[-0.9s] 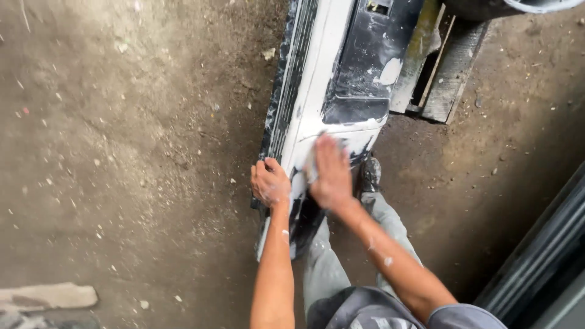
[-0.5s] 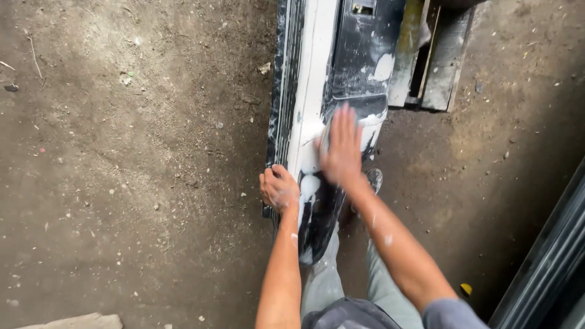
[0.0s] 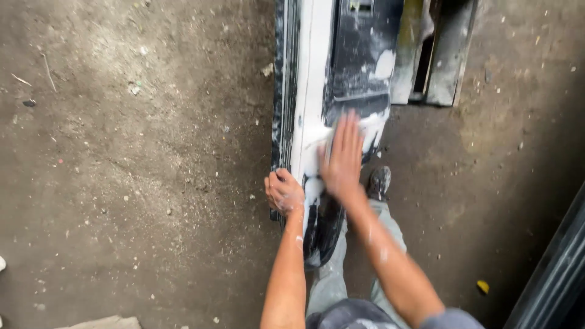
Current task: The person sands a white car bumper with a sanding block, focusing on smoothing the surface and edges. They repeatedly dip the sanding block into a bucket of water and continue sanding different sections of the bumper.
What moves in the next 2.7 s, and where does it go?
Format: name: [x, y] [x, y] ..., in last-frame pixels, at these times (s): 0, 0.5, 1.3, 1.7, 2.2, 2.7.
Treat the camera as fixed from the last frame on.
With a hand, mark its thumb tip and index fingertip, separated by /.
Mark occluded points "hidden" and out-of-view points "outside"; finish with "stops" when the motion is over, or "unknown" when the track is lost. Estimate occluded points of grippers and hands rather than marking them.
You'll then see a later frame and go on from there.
gray rectangular sanding block: [336, 148] [334, 167] [356, 155] [347, 167] [403, 111] [493, 53]
right hand: [320, 144]/[345, 116] [320, 165]/[343, 142] [333, 155]/[352, 134] [334, 175]/[351, 149] [404, 108]/[397, 94] [502, 51]/[498, 48]

